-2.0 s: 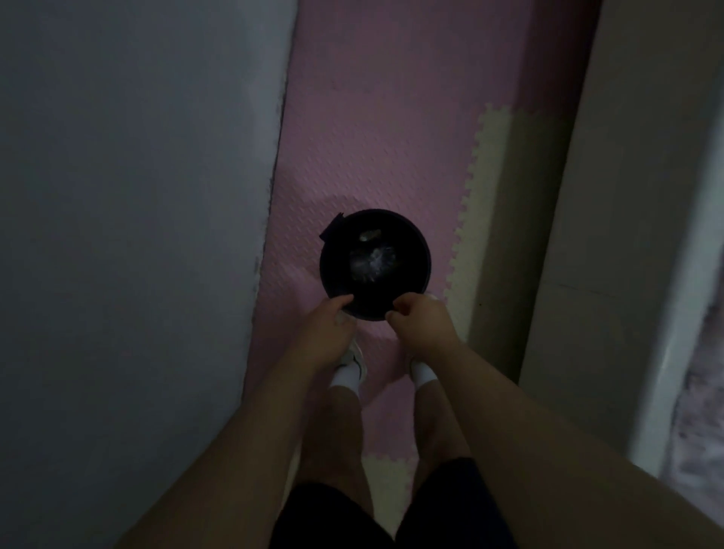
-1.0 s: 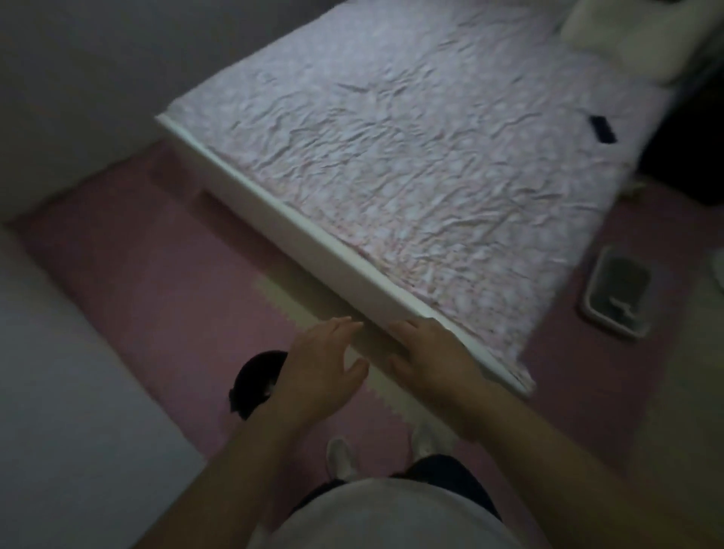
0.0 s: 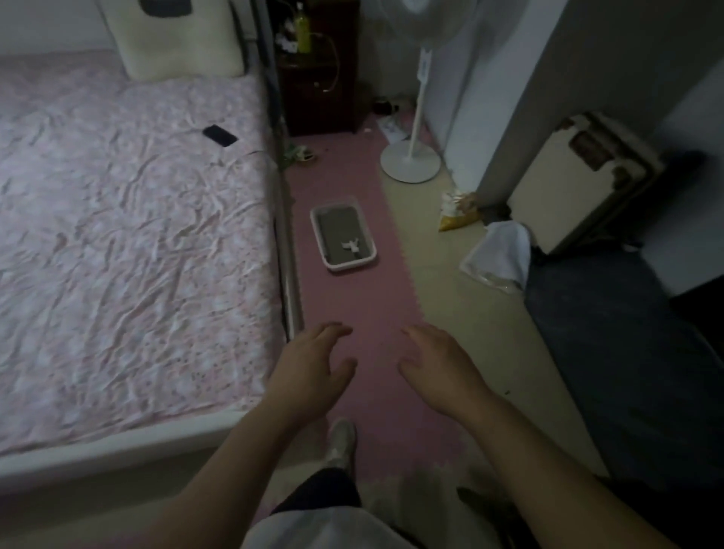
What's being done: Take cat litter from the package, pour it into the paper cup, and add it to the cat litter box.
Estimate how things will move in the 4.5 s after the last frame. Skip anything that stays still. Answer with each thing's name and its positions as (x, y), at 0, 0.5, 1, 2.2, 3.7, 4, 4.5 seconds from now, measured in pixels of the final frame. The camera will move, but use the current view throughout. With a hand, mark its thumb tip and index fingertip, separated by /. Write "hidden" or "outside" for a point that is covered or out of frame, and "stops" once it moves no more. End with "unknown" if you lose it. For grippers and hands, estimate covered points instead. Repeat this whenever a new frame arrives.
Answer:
left hand: (354, 358)/(348, 332) (405, 244)/(405, 228) (455, 172)/(453, 163) (472, 91)/(469, 91) (449, 194)/(450, 198) (441, 203)/(441, 207) (437, 215)/(439, 209)
right hand: (402, 363)/(405, 337) (445, 260)/(452, 245) (479, 187)/(486, 179) (501, 107)/(502, 115) (467, 195)/(470, 198) (467, 193)/(467, 191) (463, 193)/(462, 192)

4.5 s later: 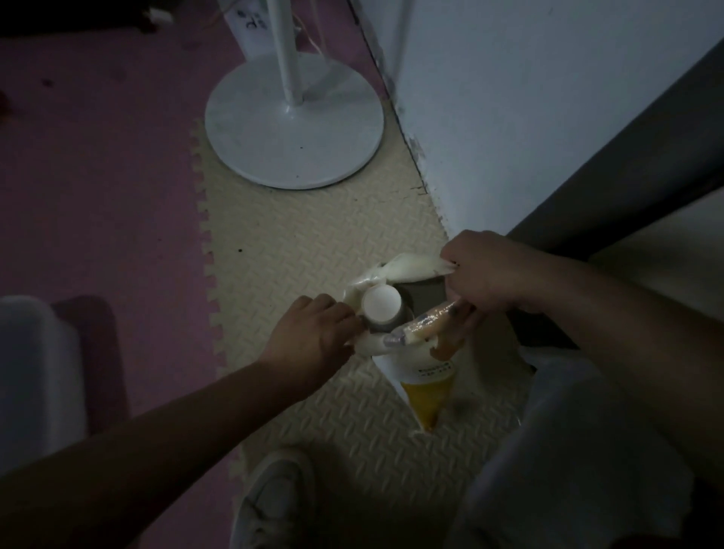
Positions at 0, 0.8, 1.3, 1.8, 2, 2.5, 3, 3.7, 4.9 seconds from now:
yellow and white cat litter bag: (407, 331) (380, 283) (381, 289) (386, 275) (385, 278) (386, 280) (388, 278) (386, 273) (411, 289)
white paper cup: (382, 306) (382, 306) (382, 306) (380, 322) (388, 322) (384, 306) (384, 301) (394, 318) outside
left hand: (348, 358)/(357, 330) (409, 342)/(396, 335) (349, 292)/(328, 276) (372, 297)/(348, 294) (366, 296)/(345, 298) (366, 299)/(341, 302) (362, 293)/(340, 297) (366, 299)/(343, 299) unknown
right hand: (450, 281)/(449, 279) (383, 239)/(390, 206) (431, 287)/(430, 278) (377, 329)/(371, 301) (389, 319)/(391, 302) (395, 315)/(398, 300) (373, 320)/(404, 297) (370, 348)/(415, 314) unknown

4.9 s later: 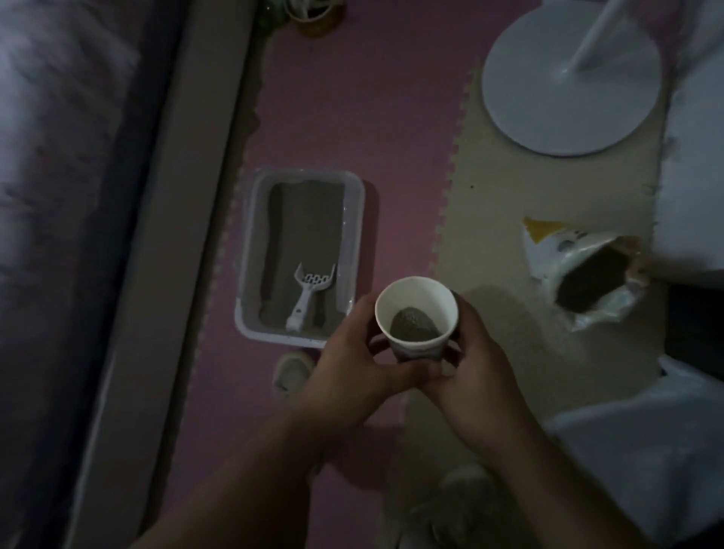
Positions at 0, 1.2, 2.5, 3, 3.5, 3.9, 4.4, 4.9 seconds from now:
white paper cup: (416, 320) (318, 305) (317, 293) (324, 298) (329, 303) (330, 304) stops
white slotted litter scoop: (309, 290) (288, 288) (258, 297) (259, 303) stops
left hand: (430, 370)/(405, 299) (282, 311)/(279, 313) (232, 318)/(226, 315) (262, 299)/(268, 296) (286, 323)/(289, 322) stops
right hand: (400, 364)/(422, 297) (288, 327)/(308, 291) (293, 309)/(310, 284) (302, 314)/(314, 297) (308, 317)/(322, 301) (310, 319)/(324, 303) (313, 321)/(326, 304) (313, 325)/(326, 307)

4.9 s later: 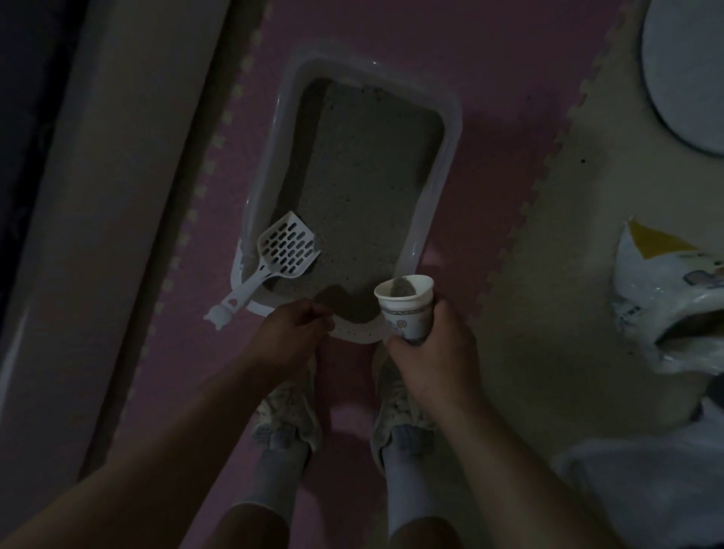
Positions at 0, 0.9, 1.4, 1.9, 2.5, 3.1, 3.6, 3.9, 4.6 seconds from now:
white paper cup: (406, 307) (384, 330) (375, 344) (385, 334) (388, 335) (396, 339) (404, 333) (407, 334) (397, 334)
left hand: (333, 321)/(337, 318) (326, 323)/(333, 323) (318, 326)/(326, 326) (316, 325)/(323, 325) (327, 328)/(334, 328) (341, 332)/(347, 331) (345, 331)/(348, 329) (341, 333)/(345, 330) (331, 336)/(337, 333)
right hand: (388, 337)/(409, 311) (365, 364)/(389, 336) (355, 380)/(379, 351) (368, 366)/(392, 343) (375, 368)/(397, 340) (382, 370)/(408, 346) (389, 365)/(414, 337) (389, 365)/(416, 339) (379, 364)/(408, 340)

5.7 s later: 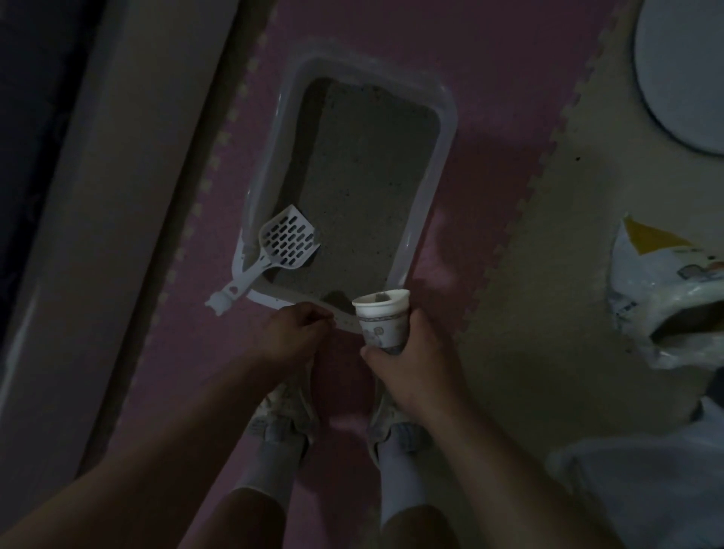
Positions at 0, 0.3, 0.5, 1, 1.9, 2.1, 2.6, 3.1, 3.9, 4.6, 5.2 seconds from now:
white paper cup: (382, 319) (382, 318) (387, 317) (375, 327) (364, 311) (357, 314) (341, 299) (335, 290) (328, 284) (609, 320) (723, 340)
left hand: (329, 319)/(335, 318) (328, 319)/(333, 317) (329, 319)/(334, 318) (336, 319)/(341, 322) (324, 316)/(328, 315) (321, 315)/(327, 312) (315, 312)/(323, 311) (297, 304)/(303, 302) (291, 290)/(291, 300) (562, 317)/(543, 319) (683, 374)/(682, 374)
right hand: (360, 346)/(390, 321) (357, 343)/(388, 320) (363, 340)/(394, 322) (347, 343)/(382, 327) (332, 321)/(363, 312) (330, 322)/(361, 312) (320, 307)/(350, 298) (312, 294)/(339, 293) (307, 287)/(339, 279) (601, 329)/(641, 316) outside

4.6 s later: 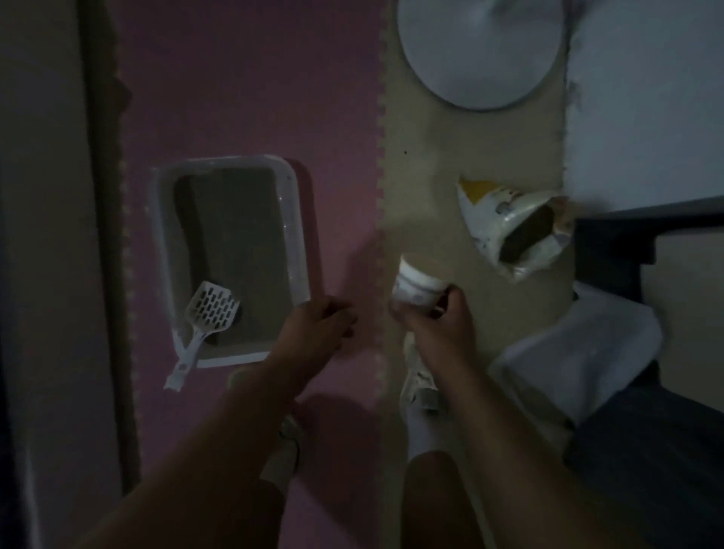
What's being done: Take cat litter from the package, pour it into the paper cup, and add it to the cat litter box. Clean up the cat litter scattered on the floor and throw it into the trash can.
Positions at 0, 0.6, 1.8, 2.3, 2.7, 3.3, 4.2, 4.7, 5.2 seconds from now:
white paper cup: (417, 288) (538, 251) (528, 235) (528, 235) (528, 235) (528, 235) hidden hidden hidden
left hand: (355, 312)/(357, 313) (491, 295)/(493, 295) (377, 353)/(383, 352) (317, 402)/(320, 401) (344, 391)/(341, 383) (340, 366)/(344, 363) (298, 343)/(313, 331) (315, 339)/(325, 335) (306, 341)/(321, 342)
right hand: (392, 304)/(424, 281) (535, 248)/(550, 251) (456, 317)/(455, 309) (386, 370)/(387, 354) (366, 355)/(365, 345) (337, 313)/(337, 287) (297, 319)/(298, 316) (320, 305)/(318, 278) (322, 323)/(315, 298)

